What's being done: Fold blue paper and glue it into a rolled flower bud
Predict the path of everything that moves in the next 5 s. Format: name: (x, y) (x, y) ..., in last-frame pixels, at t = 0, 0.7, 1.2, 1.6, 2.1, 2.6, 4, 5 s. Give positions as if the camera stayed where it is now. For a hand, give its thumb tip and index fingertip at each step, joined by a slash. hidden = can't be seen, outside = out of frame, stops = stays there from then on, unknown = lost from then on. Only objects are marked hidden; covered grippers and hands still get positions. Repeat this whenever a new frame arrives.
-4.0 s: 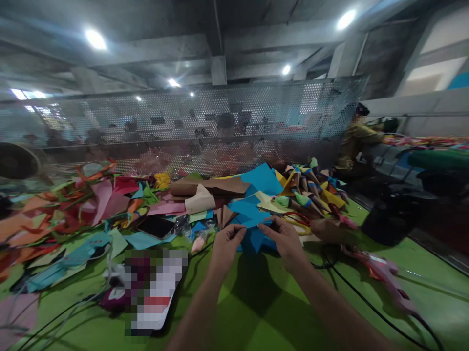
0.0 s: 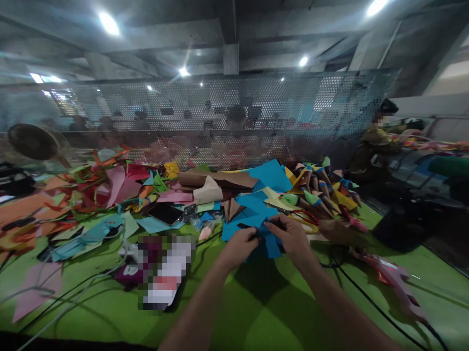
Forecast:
left hand: (261, 238)/(254, 243) (262, 243)/(259, 248) (259, 237)/(255, 244) (253, 225)/(242, 233) (258, 225)/(255, 227) (257, 222)/(261, 229) (261, 227)/(255, 231) (254, 220)/(249, 220)

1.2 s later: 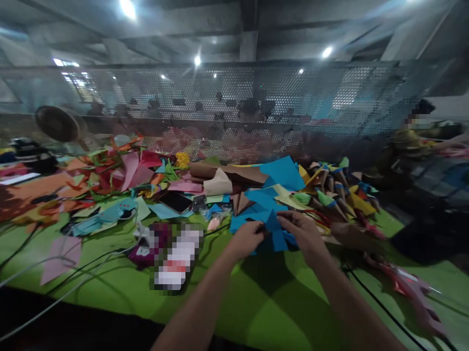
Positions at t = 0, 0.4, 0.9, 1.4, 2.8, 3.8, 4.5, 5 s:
blue paper sheet: (267, 227) (266, 220) (269, 219) (267, 219) (269, 218) (267, 217) (267, 220) (269, 222)
left hand: (267, 233)/(263, 239) (263, 220)/(250, 227) (268, 220)/(263, 223) (267, 218)/(270, 225) (272, 222)/(264, 226) (264, 215)/(258, 215) (270, 225)/(264, 234) (269, 240)/(269, 247)
right hand: (277, 217)/(276, 215) (274, 219)/(276, 225) (274, 224)/(273, 216) (279, 224)/(275, 220) (279, 216)/(281, 223) (272, 225)/(279, 228) (274, 219)/(279, 223) (282, 215)/(286, 220)

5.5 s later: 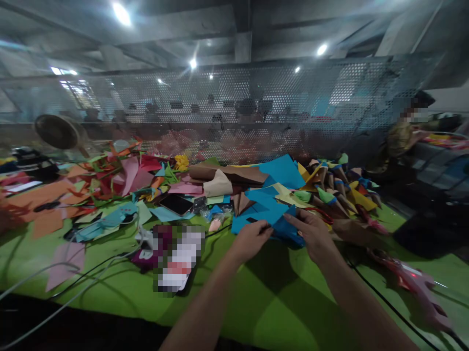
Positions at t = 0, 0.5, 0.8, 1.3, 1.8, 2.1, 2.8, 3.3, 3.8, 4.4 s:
small blue paper triangle: hidden hidden hidden hidden hidden hidden hidden (239, 228) (232, 242) (227, 235)
left hand: (272, 230)/(267, 238) (270, 219)/(267, 232) (273, 220)/(270, 234) (272, 219)/(270, 231) (269, 224)/(268, 231) (269, 222)/(267, 230) (257, 212)/(254, 221) (229, 232)/(226, 242) (222, 248)/(221, 247) (237, 258)/(237, 243)

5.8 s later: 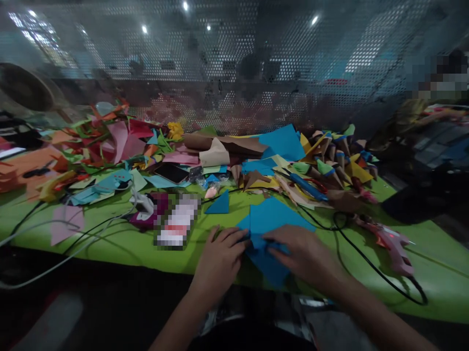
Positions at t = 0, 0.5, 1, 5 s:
blue paper sheet: (275, 234) (271, 234) (269, 230) (276, 257)
blue paper offcut strip: (265, 246) (291, 261) hidden hidden
left hand: (237, 251)/(254, 245) (237, 250)/(254, 243) (234, 248)/(254, 243) (245, 211)/(256, 193)
right hand: (271, 245)/(262, 239) (318, 273)/(312, 273) (339, 306)/(319, 262) (323, 263)/(308, 259)

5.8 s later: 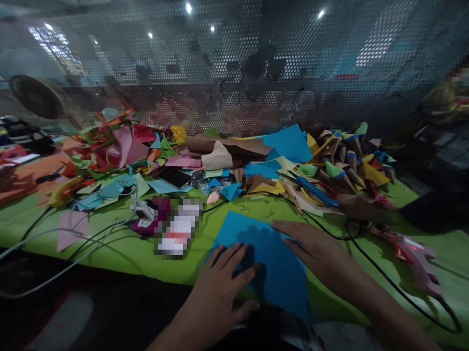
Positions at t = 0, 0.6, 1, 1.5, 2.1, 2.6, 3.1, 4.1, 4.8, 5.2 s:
blue paper sheet: (262, 261) (252, 256) (253, 256) (250, 254) (247, 244) (250, 242) (252, 239) (254, 241) (244, 238) (243, 238)
left hand: (254, 305)/(262, 267) (233, 285)/(254, 263) (238, 286)/(256, 265) (253, 298)/(260, 276) (244, 255)/(242, 267) (242, 254)/(241, 259) (241, 247)/(238, 255) (235, 250)/(241, 233) (251, 261)/(261, 252) (267, 304)/(261, 260)

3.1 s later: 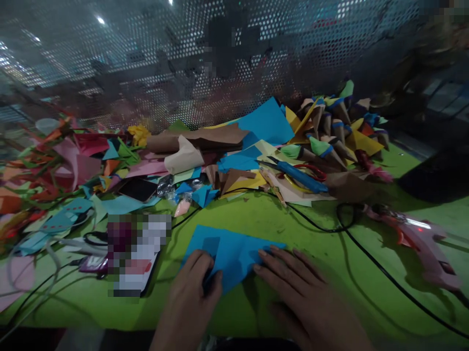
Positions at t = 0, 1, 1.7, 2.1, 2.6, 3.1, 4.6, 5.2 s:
blue paper sheet: (229, 254) (232, 255) (220, 253) (218, 254) (220, 257) (220, 266) (261, 261) (242, 269)
left hand: (216, 268)/(212, 280) (210, 270)/(216, 247) (228, 284)/(241, 268) (252, 334)/(242, 277) (229, 333)/(232, 288) outside/(205, 312) (226, 290)/(239, 262) (235, 279)/(236, 249)
right hand: (277, 295)/(252, 268) (275, 295)/(250, 266) (270, 295)/(250, 266) (270, 298)/(245, 268) (276, 289)/(259, 256) (281, 297)/(266, 264) (282, 303)/(273, 269) (271, 339)/(253, 297)

